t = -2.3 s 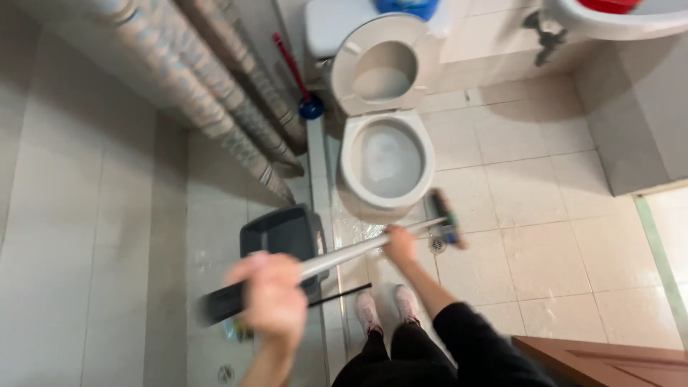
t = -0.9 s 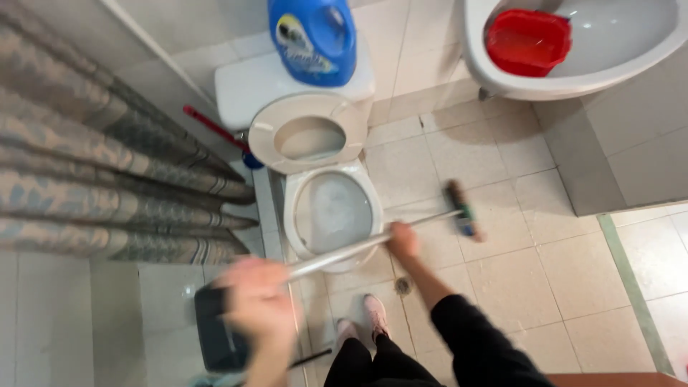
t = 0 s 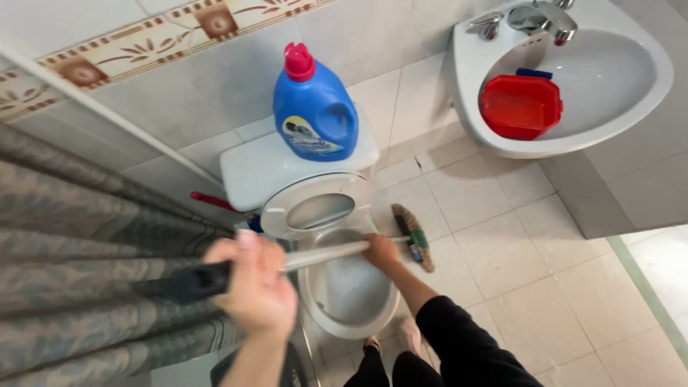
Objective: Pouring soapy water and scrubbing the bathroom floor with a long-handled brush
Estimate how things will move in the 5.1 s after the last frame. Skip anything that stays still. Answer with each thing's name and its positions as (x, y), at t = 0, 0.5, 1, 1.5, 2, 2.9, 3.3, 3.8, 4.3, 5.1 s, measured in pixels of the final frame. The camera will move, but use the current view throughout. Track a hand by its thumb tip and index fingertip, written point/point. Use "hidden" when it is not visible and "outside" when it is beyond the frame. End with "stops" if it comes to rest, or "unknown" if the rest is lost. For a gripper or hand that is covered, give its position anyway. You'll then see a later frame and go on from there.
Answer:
long-handled scrub brush with silver pole: (339, 252) (349, 219) (411, 200) (366, 193) (369, 218) (462, 269) (483, 231) (494, 255) (536, 247) outside
left hand: (244, 239)/(249, 265) (239, 224)/(241, 223) (350, 202)/(357, 222) (281, 152)/(293, 178) (276, 175)/(286, 210) (405, 223)/(410, 244) (468, 190)/(453, 227) (446, 167)/(436, 182) (569, 281)/(573, 253) (602, 366)/(615, 330)
right hand: (365, 249)/(361, 239) (375, 217)/(373, 214) (443, 190)/(440, 191) (389, 205)/(382, 204) (396, 229)/(389, 220) (463, 286)/(470, 276) (469, 244)/(468, 232) (478, 270)/(473, 262) (554, 282)/(556, 272) outside

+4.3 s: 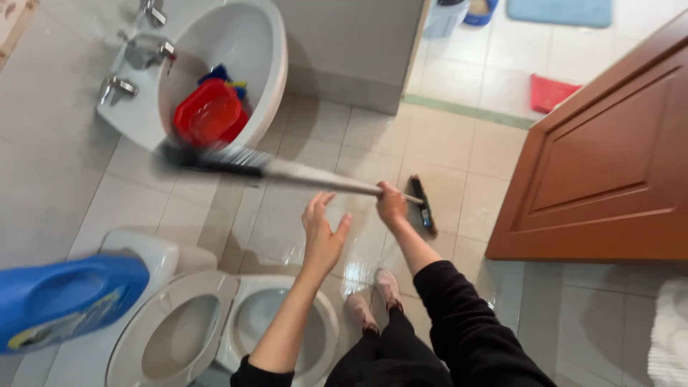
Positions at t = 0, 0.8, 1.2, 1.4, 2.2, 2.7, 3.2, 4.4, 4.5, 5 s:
long-handled scrub brush with silver pole: (349, 186) (491, 162) (476, 151) (481, 151) (481, 137) (475, 134) (462, 137) (476, 135) (477, 138) (491, 141)
left hand: (349, 218)/(333, 197) (446, 217)/(432, 187) (430, 193)/(422, 171) (444, 175)/(436, 167) (479, 160)/(460, 176) (499, 138)/(488, 163) (488, 131)/(484, 157) (501, 121)/(497, 147) (502, 123)/(500, 151) (517, 134)/(512, 163)
right hand: (381, 195)/(376, 187) (489, 150)/(500, 142) (534, 110)/(546, 106) (559, 101)/(569, 95) (505, 109)/(517, 91) (484, 221)/(460, 230) (479, 199)/(468, 202) (489, 212)/(474, 217) (491, 212)/(476, 217) (468, 224)/(458, 221)

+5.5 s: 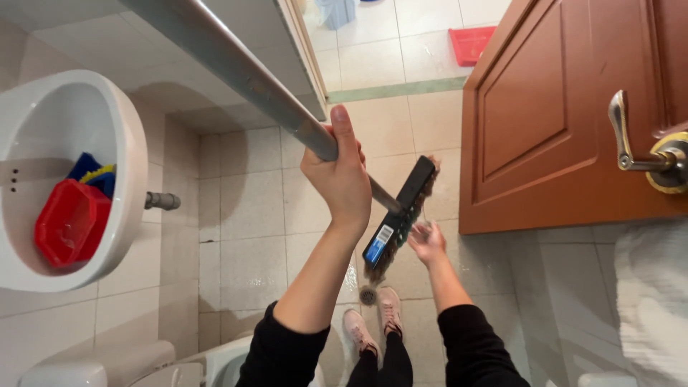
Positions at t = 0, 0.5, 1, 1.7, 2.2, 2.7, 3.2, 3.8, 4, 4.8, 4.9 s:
long-handled scrub brush with silver pole: (317, 140) (308, 135) (307, 141) (273, 129) (281, 135) (276, 164) (256, 115) (228, 65) (210, 56) stops
small dark clump of hair and debris: hidden hidden hidden (442, 220) (448, 208) (453, 195) hidden hidden hidden hidden hidden
left hand: (340, 110)/(355, 144) (328, 107)/(348, 136) (331, 114)/(349, 143) (296, 99)/(317, 131) (316, 126)/(317, 147) (306, 167)/(312, 179) (270, 128)/(270, 142) (244, 81)/(241, 92) (263, 96)/(239, 107) outside outside
right hand: (432, 219)/(421, 225) (421, 212)/(397, 214) (406, 231)/(399, 230) (449, 208)/(447, 216) (446, 199)/(443, 204) (475, 172)/(458, 186) (432, 170)/(431, 173) (434, 144)/(439, 145) (411, 123)/(418, 125) outside outside

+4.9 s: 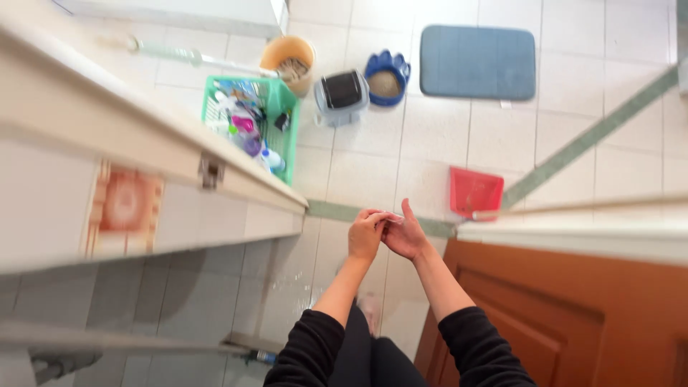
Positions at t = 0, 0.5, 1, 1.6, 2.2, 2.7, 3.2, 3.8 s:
long-handled scrub brush with silver pole: (134, 343) (134, 343) (134, 343) (134, 343) (134, 343) (134, 343) (134, 343) outside
small dark clump of hair and debris: hidden (360, 136) (351, 123) hidden hidden hidden hidden hidden
left hand: (386, 220)/(390, 214) (361, 132)/(358, 128) (326, 118)/(327, 121) (332, 130)/(335, 132) (368, 127)/(371, 126) (352, 189)/(353, 186) (296, 293)/(295, 289) outside
right hand: (405, 199)/(377, 210) (382, 126)/(381, 120) (351, 123)/(346, 119) (356, 119)/(353, 116) (390, 114)/(385, 111) (390, 156)/(384, 156) (282, 263)/(269, 262) outside

